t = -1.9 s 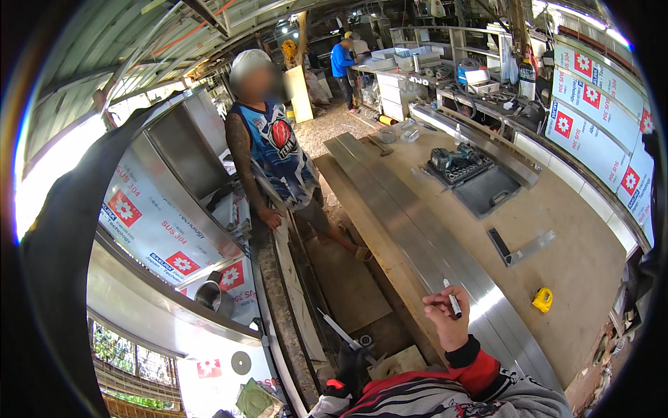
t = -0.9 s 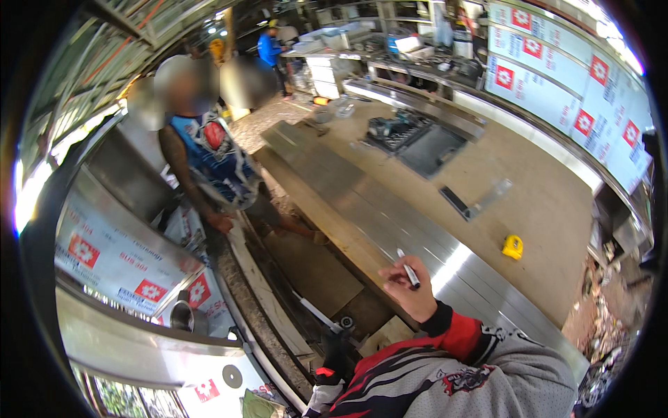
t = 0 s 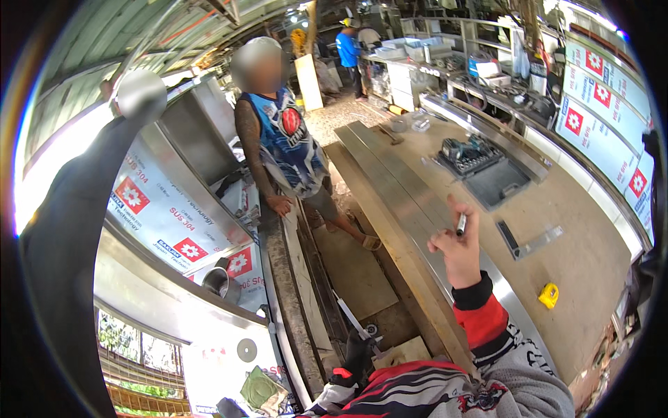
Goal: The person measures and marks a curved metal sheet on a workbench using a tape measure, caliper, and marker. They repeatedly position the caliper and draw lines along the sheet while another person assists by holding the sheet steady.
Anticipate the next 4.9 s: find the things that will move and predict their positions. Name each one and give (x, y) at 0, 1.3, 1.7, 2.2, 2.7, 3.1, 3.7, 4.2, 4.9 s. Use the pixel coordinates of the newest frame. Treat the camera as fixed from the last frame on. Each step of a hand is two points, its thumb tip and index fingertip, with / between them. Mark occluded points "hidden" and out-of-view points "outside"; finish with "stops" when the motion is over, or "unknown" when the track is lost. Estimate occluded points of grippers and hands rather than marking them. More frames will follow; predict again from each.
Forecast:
steel vernier caliper: (357, 325) (360, 322) (357, 326) (364, 324) (368, 327) (357, 340) (357, 335) (358, 336) (356, 343)
white marker with black end: (461, 223) (464, 230) (449, 275) (476, 300) (471, 284) (503, 228) (455, 238) (440, 299) (476, 229)
left hand: (371, 338)/(364, 330) (376, 334)/(370, 327) (375, 338)/(366, 331) (377, 335)/(372, 326) (378, 331)/(377, 330) (366, 342)/(365, 343) (371, 342)/(371, 342) (369, 349)/(369, 349) (365, 350)/(366, 351)
right hand: (435, 238)/(453, 205) (437, 247)/(457, 212) (433, 291)/(440, 262) (467, 305)/(475, 284) (465, 286)/(471, 263) (511, 232)/(491, 233) (451, 254)/(444, 248) (440, 314)/(434, 302) (491, 228)/(489, 225)

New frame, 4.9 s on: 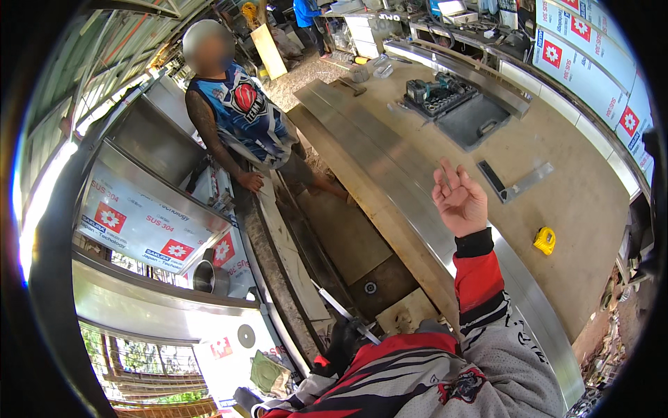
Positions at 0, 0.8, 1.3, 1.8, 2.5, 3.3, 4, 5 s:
steel vernier caliper: (344, 312) (357, 306) (349, 285) (379, 230) (448, 185) (488, 185) (493, 205) (495, 204)
white marker with black end: (446, 180) (390, 253) (440, 253) (488, 210) (498, 214) (495, 252) (507, 255) (489, 249)
left hand: (355, 318)/(356, 320) (370, 311)/(371, 313) (371, 288)/(373, 288) (390, 235)/(386, 227) (442, 198)/(449, 192) (483, 193)/(487, 193) (488, 212)/(492, 211) (491, 210)/(496, 209)
right hand: (464, 178)/(462, 174) (396, 288)/(380, 265) (433, 281)/(423, 251) (474, 228)/(484, 207) (491, 218)/(504, 210) (472, 254)/(497, 247) (484, 258)/(506, 250) (483, 238)/(485, 239)

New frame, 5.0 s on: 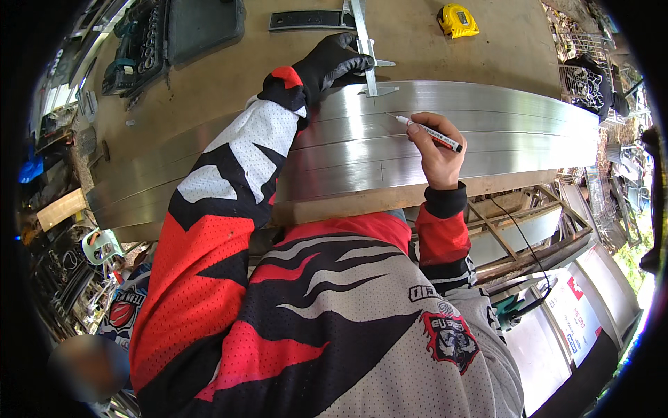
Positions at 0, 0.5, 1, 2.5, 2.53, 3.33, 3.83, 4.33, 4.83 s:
steel vernier caliper: (365, 45) (363, 51) (363, 51) (123, 232) (119, 227) (129, 128) (135, 129) stops
white marker with black end: (430, 133) (414, 122) (401, 115) (258, 204) (241, 214) (152, 219) (136, 231) (134, 235) (137, 190)
left hand: (372, 59)/(371, 47) (370, 70)/(368, 55) (370, 70)/(368, 54) (133, 235)/(127, 223) (126, 230)/(121, 218) (133, 140)/(136, 129) (138, 143)/(142, 130) (138, 146)/(142, 136) (139, 145)/(141, 135)
right hand: (411, 127)/(411, 119) (394, 116)/(402, 115) (382, 112)/(391, 110) (255, 205)/(259, 192) (238, 217)/(242, 204) (150, 221)/(154, 212) (134, 232)/(136, 225) (132, 235)/(133, 230) (132, 191)/(137, 186)

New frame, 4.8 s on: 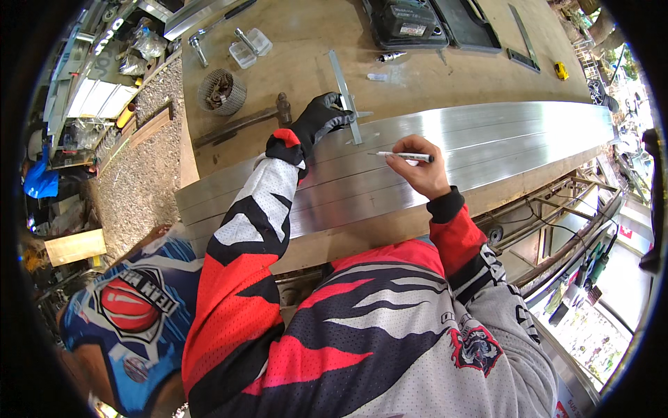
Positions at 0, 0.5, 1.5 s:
white marker with black end: (407, 156) (387, 147) (392, 143)
right hand: (389, 157)/(395, 154) (373, 149)/(378, 146) (378, 142)/(383, 140)

